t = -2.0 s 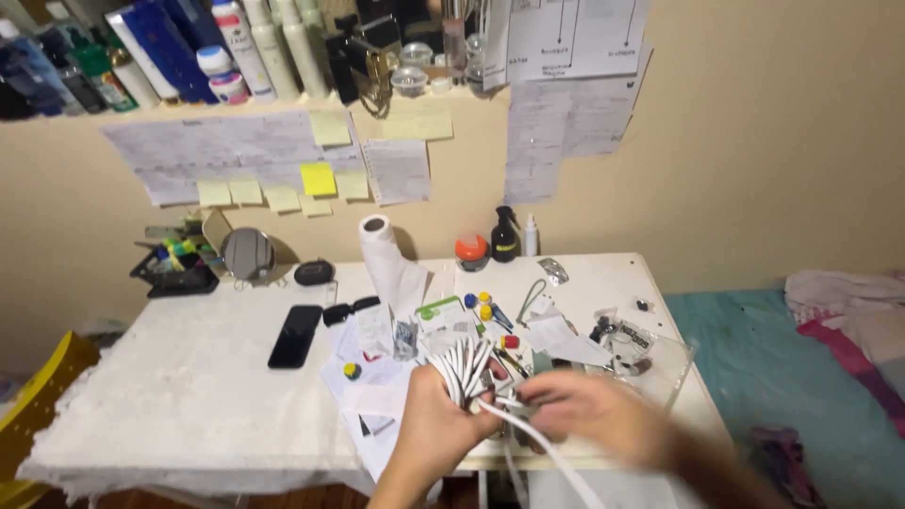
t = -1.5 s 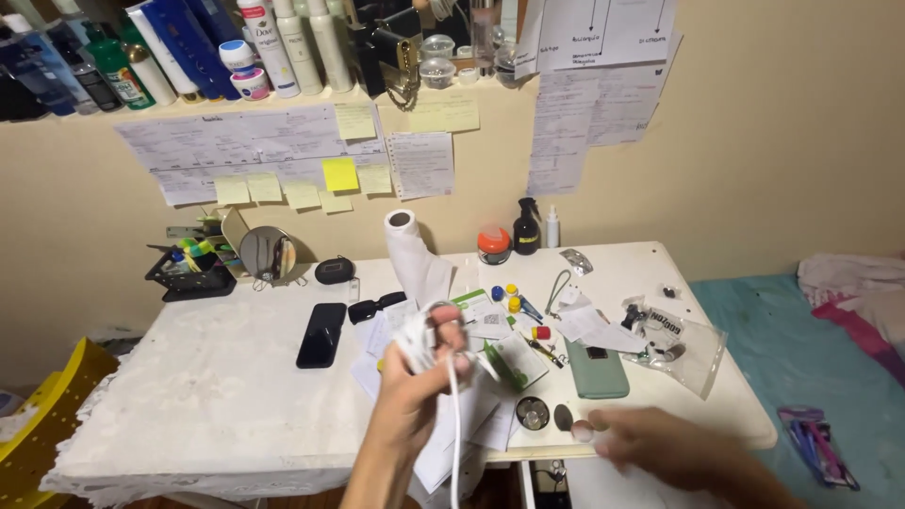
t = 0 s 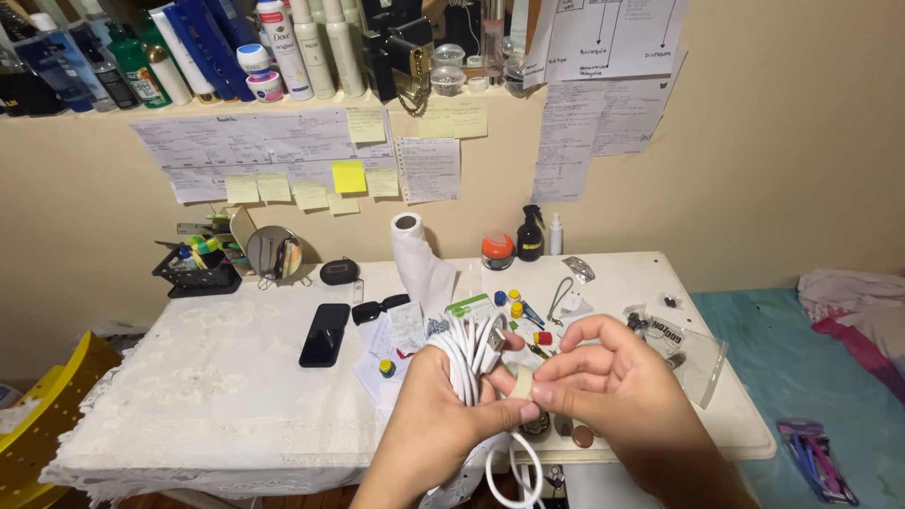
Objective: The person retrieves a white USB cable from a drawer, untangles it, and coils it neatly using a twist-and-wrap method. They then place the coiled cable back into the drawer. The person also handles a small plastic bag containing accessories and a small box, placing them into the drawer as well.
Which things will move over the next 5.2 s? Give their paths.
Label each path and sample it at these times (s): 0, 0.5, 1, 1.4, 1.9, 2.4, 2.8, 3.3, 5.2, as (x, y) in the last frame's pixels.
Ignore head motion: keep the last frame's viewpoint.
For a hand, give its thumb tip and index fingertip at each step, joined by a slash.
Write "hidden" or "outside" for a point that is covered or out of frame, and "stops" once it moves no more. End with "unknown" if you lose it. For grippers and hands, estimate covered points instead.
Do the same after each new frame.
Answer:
white USB cable: (470, 359) (477, 318) (472, 320) (470, 314) (481, 326) (468, 331) (472, 330) (436, 328) (386, 372)
cream velcro cable strap: (522, 385) (524, 344) (508, 360) (513, 370) (544, 377) (540, 371) (527, 379) (596, 317) (671, 364)
left hand: (541, 406)/(524, 348) (528, 329)/(513, 293) (502, 306)/(502, 304) (510, 334)/(496, 308) (529, 337)/(512, 326) (522, 335)/(510, 327) (529, 342)/(497, 334) (491, 370)/(472, 309) (351, 339)/(369, 359)
right hand: (537, 386)/(562, 359) (541, 342)/(554, 325) (627, 275)/(630, 248) (523, 379)/(528, 370) (556, 372)/(585, 401) (532, 382)/(538, 374) (535, 379)/(525, 386) (623, 316)/(619, 324) (550, 391)/(528, 382)

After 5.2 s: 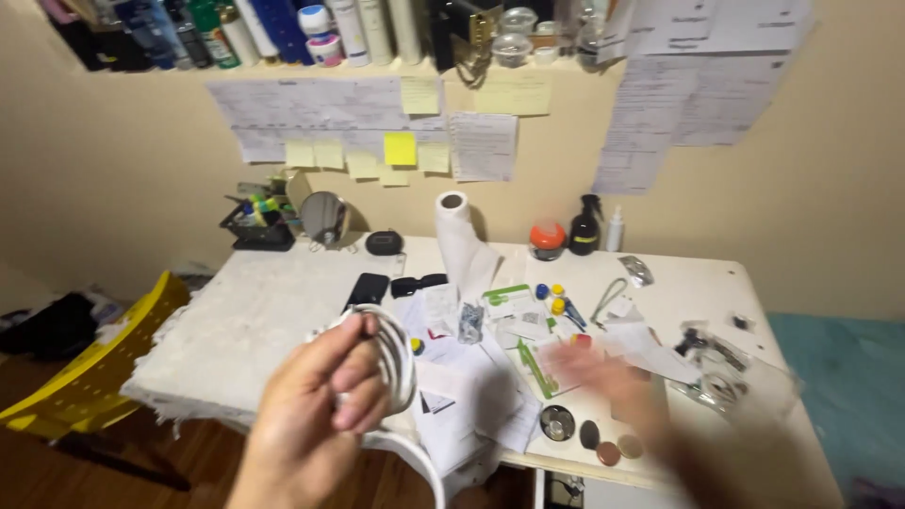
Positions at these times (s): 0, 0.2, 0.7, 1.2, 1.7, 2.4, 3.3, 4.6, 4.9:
white USB cable: (382, 361) (368, 337) (422, 391) (469, 442) (510, 323) (543, 297) (677, 377) (681, 408) (657, 431)
left hand: (351, 322)/(366, 345) (363, 296)/(362, 352) (432, 380)/(480, 350) (478, 436)/(488, 462) (488, 269)/(529, 286) (512, 259)/(563, 251) (698, 419)/(702, 405) (652, 385)/(657, 375) (628, 411)/(630, 395)

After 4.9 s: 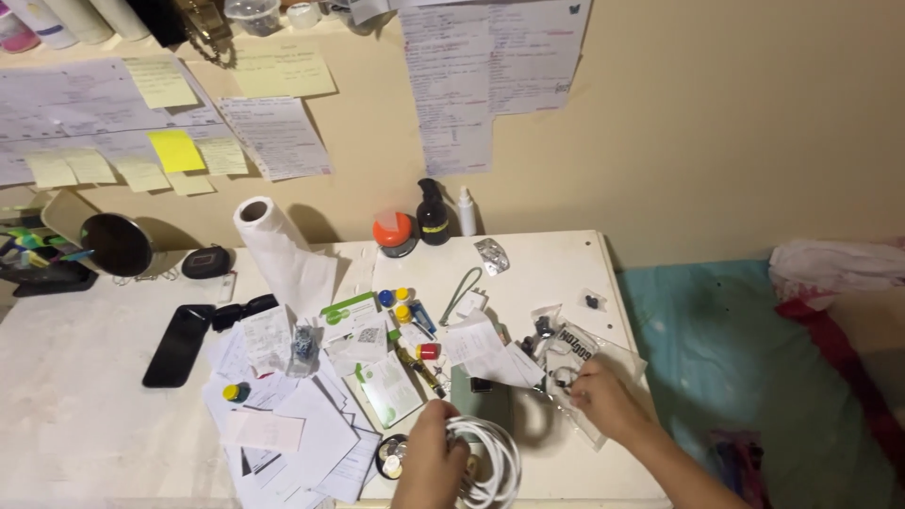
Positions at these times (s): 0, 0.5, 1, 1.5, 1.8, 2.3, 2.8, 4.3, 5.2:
white USB cable: (484, 461) (513, 470) outside outside outside outside outside outside outside
cream velcro cable strap: (564, 378) (555, 408) (493, 456) outside outside outside outside outside (463, 498)
left hand: (453, 443)/(458, 422) (490, 457)/(500, 430) outside outside outside outside outside outside (375, 487)/(351, 492)
right hand: (569, 400)/(573, 403) (561, 437)/(551, 433) outside (474, 465)/(462, 461) (474, 447)/(460, 445) outside/(361, 487) outside/(415, 487) outside outside/(523, 506)

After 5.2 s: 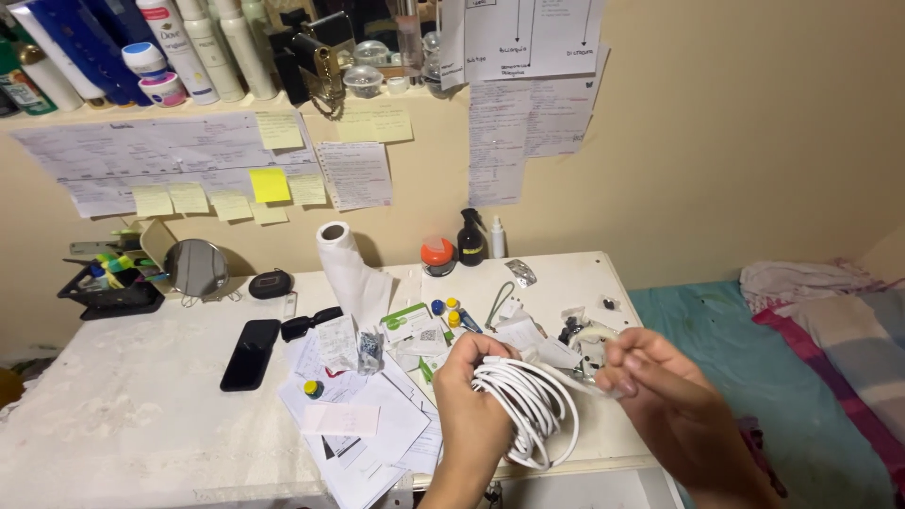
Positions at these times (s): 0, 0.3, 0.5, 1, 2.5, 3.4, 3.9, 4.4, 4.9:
white USB cable: (526, 407) (518, 409) (511, 413) (548, 419) (563, 294) (523, 266) (512, 243) (507, 202) (526, 248)
cream velcro cable strap: (591, 353) (591, 332) (551, 375) hidden hidden hidden hidden (511, 182) (519, 220)
left hand: (521, 367)/(510, 365) (515, 357)/(501, 362) (523, 366)/(513, 364) (545, 370)/(543, 370) (562, 294)/(557, 286) (517, 278)/(504, 274) (524, 255)/(507, 259) (528, 218)/(505, 216) (523, 251)/(513, 251)
right hand: (619, 373)/(623, 368) (612, 362)/(614, 334) (584, 384)/(569, 386) (563, 396)/(591, 413) (590, 304)/(602, 261) (546, 284)/(542, 265) (534, 252)/(537, 246) (531, 208)/(538, 206) (533, 255)/(535, 248)

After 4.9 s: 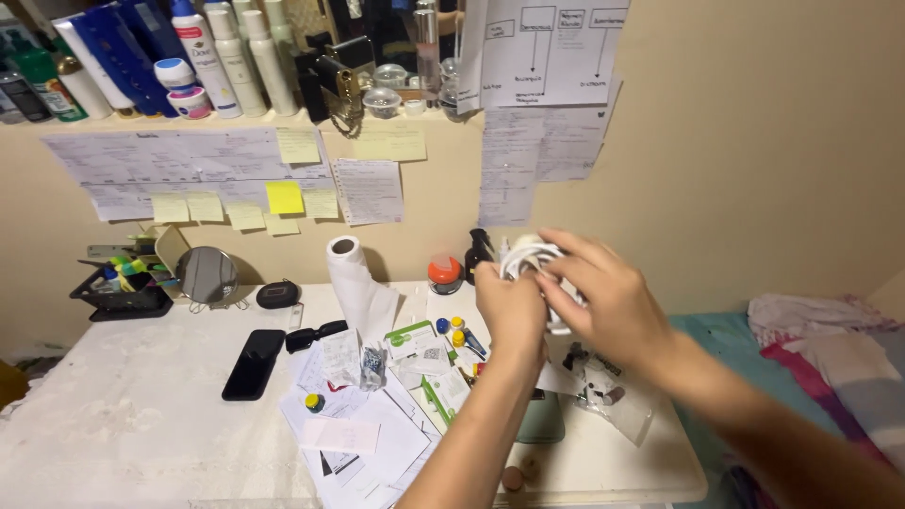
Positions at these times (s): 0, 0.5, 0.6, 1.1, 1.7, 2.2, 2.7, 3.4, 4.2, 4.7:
white USB cable: (534, 271) (555, 319) (551, 322) (557, 355) (571, 394) (584, 416) (593, 407) (582, 437) (588, 433) (571, 411)
cream velcro cable strap: (529, 243) (569, 281) (563, 285) (566, 317) (586, 338) (578, 343) (578, 328) (548, 345) (554, 352) (555, 349)
left hand: (531, 274)/(521, 273) (532, 324)/(528, 299) (532, 331)/(529, 302) (527, 338)/(523, 319) (537, 342)/(556, 332) (587, 357)/(593, 350) (561, 330)/(571, 348) (520, 304)/(571, 321) (537, 342)/(564, 355) (549, 335)/(547, 340)
right hand: (542, 279)/(544, 271) (566, 315)/(569, 292) (563, 321)/(561, 295) (560, 341)/(580, 343) (588, 353)/(607, 344) (582, 363)/(598, 355) (585, 343)/(617, 319) (557, 357)/(546, 337) (554, 356)/(537, 341) (564, 354)/(563, 354)

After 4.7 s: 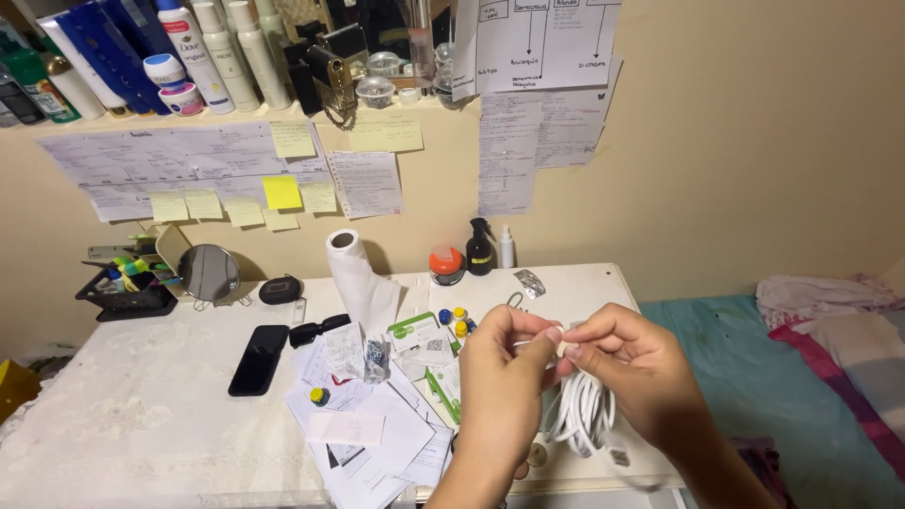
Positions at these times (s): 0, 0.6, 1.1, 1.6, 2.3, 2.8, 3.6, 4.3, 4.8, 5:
white USB cable: (580, 407) (581, 405) (644, 443) (622, 424) (583, 382) (582, 373) (577, 384) (531, 365) (585, 452) (605, 465)
cream velcro cable strap: (561, 344) (564, 352) (577, 357) (601, 360) (597, 354) (589, 359) (553, 345) (485, 344) (537, 414) (570, 439)
left hand: (555, 330)/(553, 335) (528, 313)/(536, 331) (512, 335)/(512, 340) (546, 369)/(553, 353) (606, 397)/(565, 335) (581, 384)/(567, 327) (568, 377)/(564, 344) (502, 362)/(503, 349) (548, 450)/(562, 381) (567, 472)/(577, 400)
right hand: (571, 349)/(570, 348) (588, 366)/(585, 366) (641, 380)/(641, 379) (637, 361)/(646, 369) (629, 377)/(623, 334) (647, 390)/(624, 352) (615, 405)/(565, 332) (624, 377)/(598, 364) (692, 349)/(655, 328) (675, 409)/(651, 416)

